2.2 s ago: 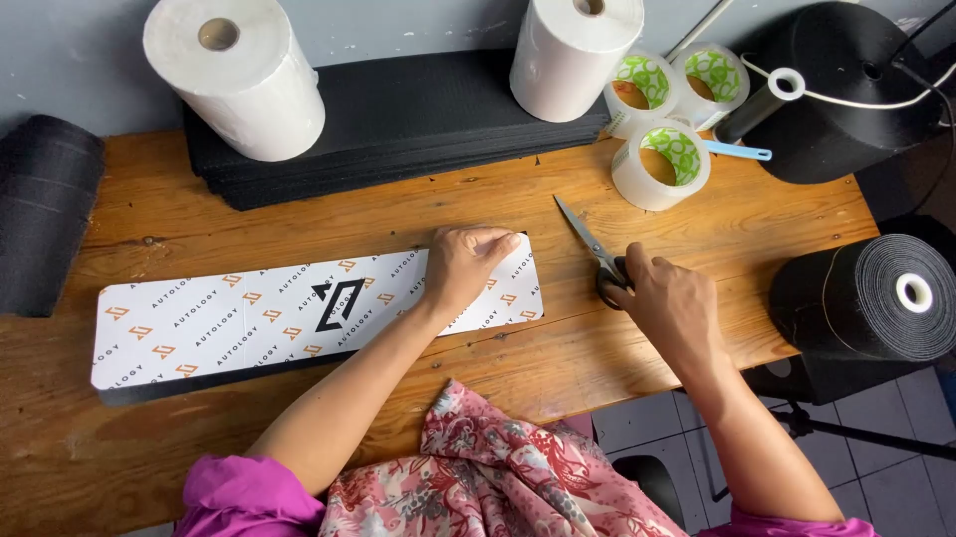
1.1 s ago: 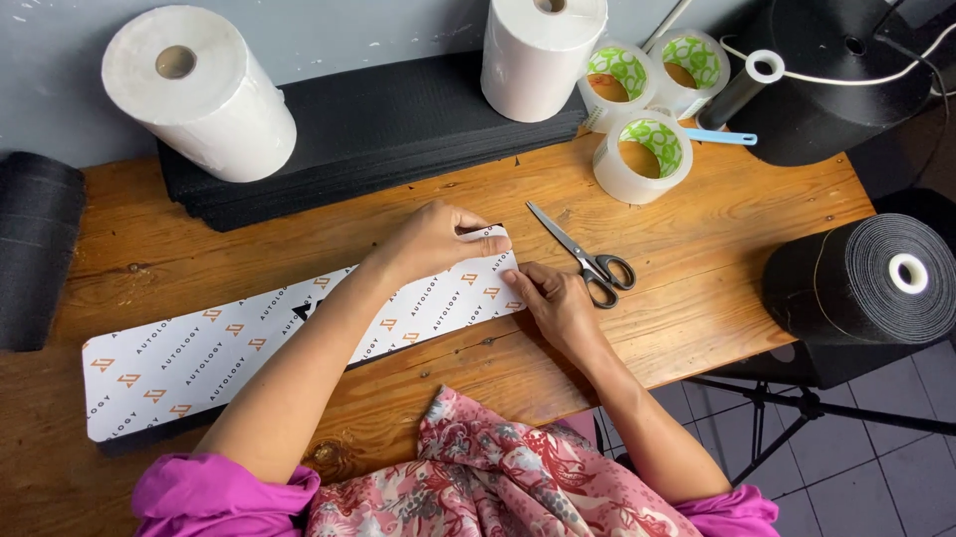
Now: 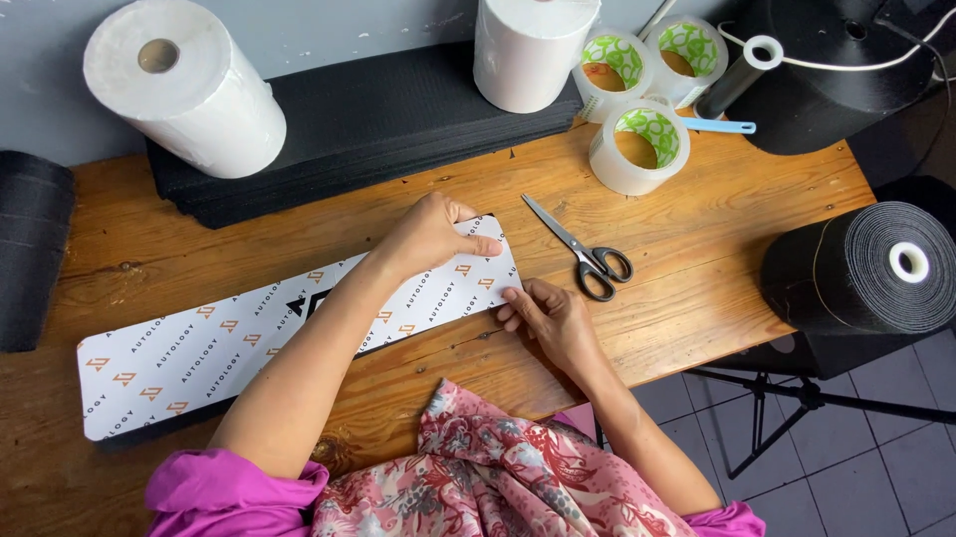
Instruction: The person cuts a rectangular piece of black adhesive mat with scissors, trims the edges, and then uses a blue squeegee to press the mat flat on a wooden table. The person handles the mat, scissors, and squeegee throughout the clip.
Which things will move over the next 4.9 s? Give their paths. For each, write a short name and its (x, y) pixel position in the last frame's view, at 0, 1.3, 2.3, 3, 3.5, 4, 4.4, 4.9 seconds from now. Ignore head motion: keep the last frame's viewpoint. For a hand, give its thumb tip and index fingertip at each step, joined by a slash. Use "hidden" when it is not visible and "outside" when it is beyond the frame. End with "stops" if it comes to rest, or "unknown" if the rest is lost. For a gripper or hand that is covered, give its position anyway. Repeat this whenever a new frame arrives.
black adhesive mat with white printed backing: (299, 322) (297, 330) (293, 336) (290, 337) stops
black-handled scissors: (580, 251) (580, 251) (580, 251) (580, 251) (575, 249) (594, 247) (575, 264) (558, 231)
left hand: (497, 252)/(483, 244) (502, 272)/(487, 269) (500, 269)/(477, 272) (484, 253)/(486, 253) stops
right hand: (503, 291)/(502, 312) (506, 288)/(506, 308) (492, 246)/(497, 244) (493, 245)/(497, 244) (588, 267)/(591, 256) (605, 292)/(630, 260) (602, 287)/(616, 261) (563, 257)/(552, 251)

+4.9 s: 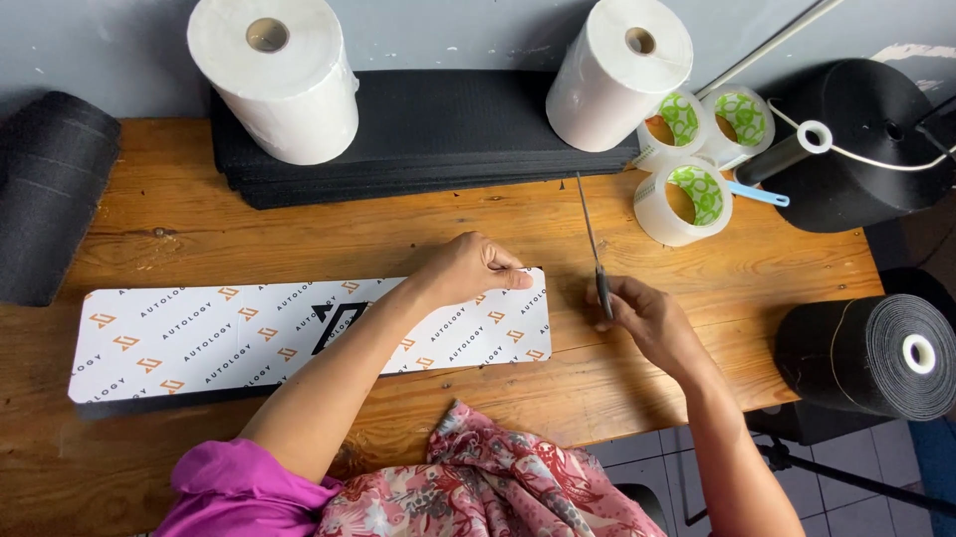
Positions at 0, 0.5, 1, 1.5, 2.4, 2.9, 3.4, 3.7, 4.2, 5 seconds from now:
black-handled scissors: (599, 270) (580, 308) (581, 311) (576, 311) (573, 313) (578, 317) (579, 317) (578, 316) (587, 311) (564, 252)
left hand: (524, 283)/(527, 279) (525, 288)/(528, 284) (528, 295)/(530, 292) (530, 294)/(532, 294) (529, 293)/(533, 291) (532, 299)/(535, 295) (533, 304)/(534, 300) (533, 304)/(536, 300) (533, 303)/(538, 298) (521, 281)/(525, 277)
right hand: (602, 296)/(590, 287) (586, 342)/(586, 346) (596, 347)/(596, 355) (591, 347)/(596, 353) (578, 355)/(591, 350) (579, 365)/(602, 350) (587, 371)/(611, 350) (590, 372)/(614, 353) (587, 351)/(608, 347) (587, 284)/(606, 267)

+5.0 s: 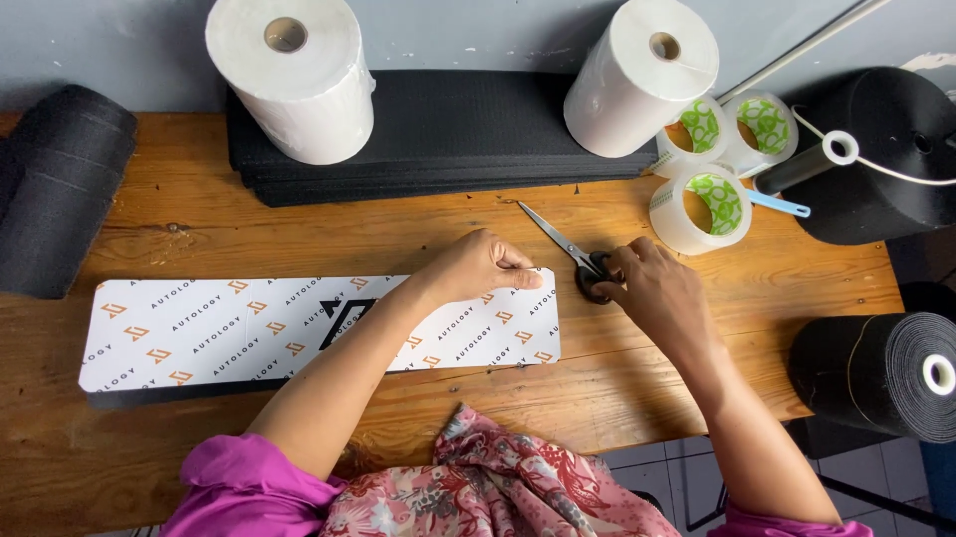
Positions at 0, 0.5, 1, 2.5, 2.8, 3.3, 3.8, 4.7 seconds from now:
black adhesive mat with white printed backing: (323, 327) (322, 313) (311, 294) (309, 275) stops
black-handled scissors: (577, 255) (578, 254) (578, 254) (583, 267) (583, 300) (566, 320) stops
right hand: (599, 288)/(619, 271) (543, 299)/(553, 300) (531, 291)/(539, 294) (607, 302)/(619, 280) (590, 339)/(585, 343) (582, 364)/(590, 371) (578, 362)/(593, 368) (575, 367)/(599, 362)

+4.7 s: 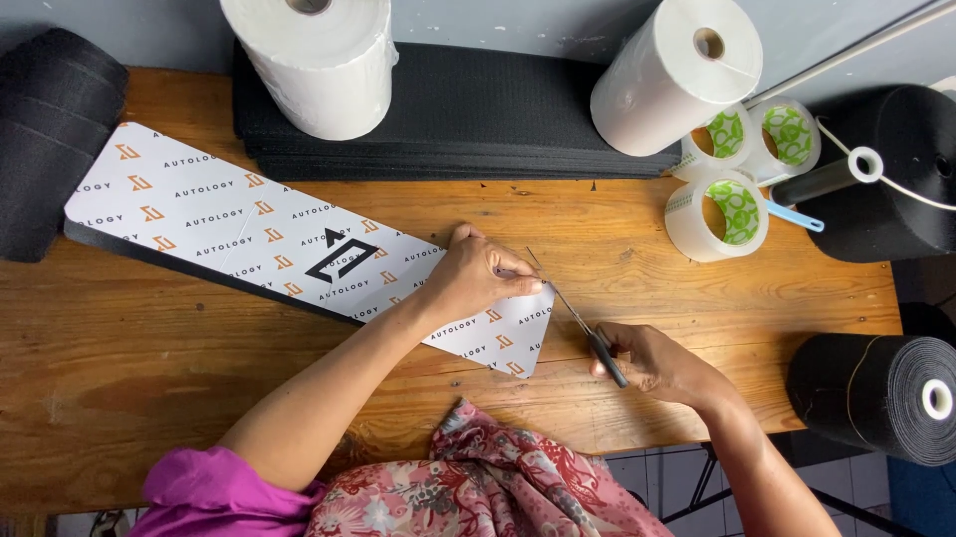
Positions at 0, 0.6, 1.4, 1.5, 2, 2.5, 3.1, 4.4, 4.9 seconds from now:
black adhesive mat with white printed backing: (315, 257) (316, 257) (317, 256) (315, 255) (318, 261) (319, 266) (318, 265) (286, 353) (282, 349)
black-handled scissors: (581, 324) (582, 325) (606, 302) (620, 289) (599, 268) (583, 282) (614, 289) stops
left hand: (540, 286)/(535, 282) (539, 288)/(537, 283) (539, 287)/(537, 279) (539, 286)/(538, 279) (545, 287)/(544, 281) (548, 290)/(548, 280) (546, 280)/(544, 270) (423, 258)/(414, 233) (451, 234)/(419, 259)
right hand: (586, 372)/(608, 368) (582, 370)/(605, 372) (613, 351)/(629, 338) (623, 333)/(653, 325) (607, 317)/(647, 295) (591, 289)/(620, 278) (518, 324)/(519, 350) (490, 278)/(498, 303) (491, 271)/(500, 293)

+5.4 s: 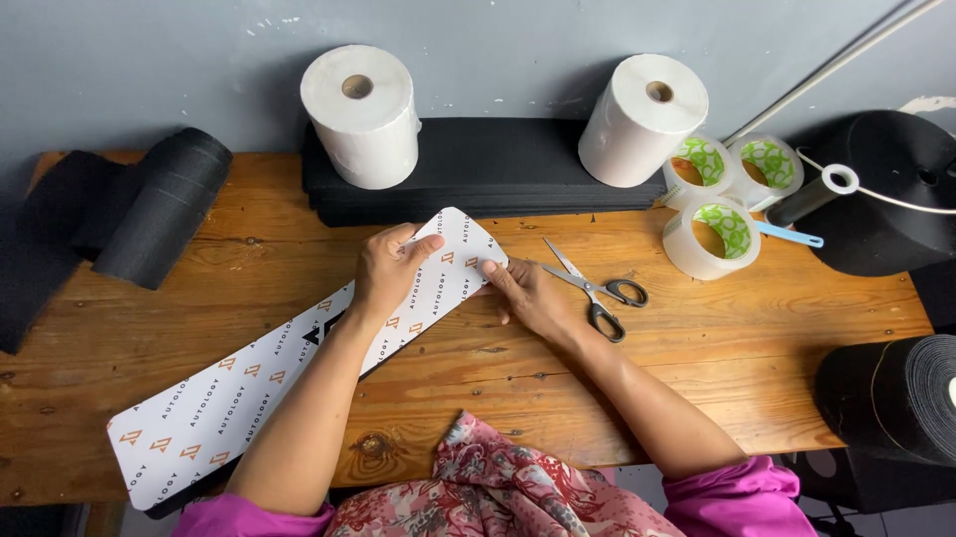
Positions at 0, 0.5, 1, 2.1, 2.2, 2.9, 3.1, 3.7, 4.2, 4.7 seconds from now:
black adhesive mat with white printed backing: (309, 346) (347, 346) (354, 354) (394, 399) (405, 386) (387, 388) stops
left hand: (443, 235)/(420, 257) (458, 243)/(443, 230) (461, 246)/(438, 182) (500, 258)/(485, 180) (503, 250)/(489, 185) (489, 265)/(461, 278) (484, 264)/(462, 273) (482, 267)/(460, 275) (473, 253)/(453, 269) (480, 248)/(445, 271)
right hand: (490, 266)/(493, 294) (493, 255)/(496, 292) (490, 265)/(499, 299) (503, 268)/(506, 289) (521, 256)/(521, 276) (504, 264)/(511, 284) (502, 264)/(504, 284) (501, 266)/(506, 287) (502, 261)/(510, 279) (501, 266)/(511, 288)

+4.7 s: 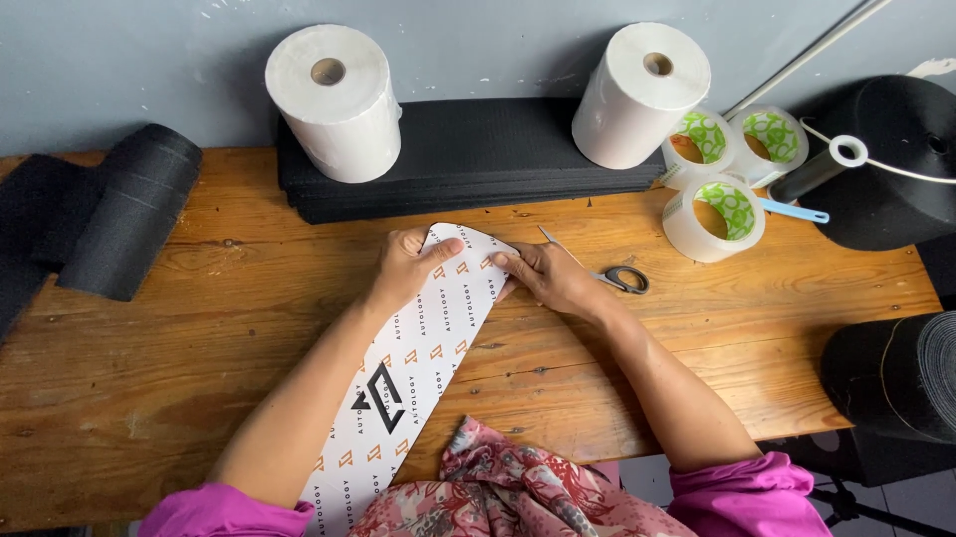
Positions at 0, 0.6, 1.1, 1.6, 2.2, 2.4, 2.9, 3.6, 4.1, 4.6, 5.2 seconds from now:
left hand: (472, 240)/(436, 266) (474, 244)/(438, 268) (478, 253)/(450, 270) (483, 259)/(454, 275) (484, 258)/(452, 272) (484, 258)/(455, 271) (485, 260)/(452, 273) (482, 257)/(446, 274) (477, 256)/(446, 271) (469, 251)/(444, 266) (468, 252)/(447, 265)
right hand: (495, 258)/(507, 280) (495, 257)/(505, 280) (491, 254)/(500, 282) (494, 249)/(491, 252) (485, 248)/(488, 235) (487, 250)/(490, 244) (482, 250)/(485, 241) (493, 254)/(504, 246) (502, 249)/(509, 257) (544, 226)/(530, 234) (523, 246)/(520, 245)

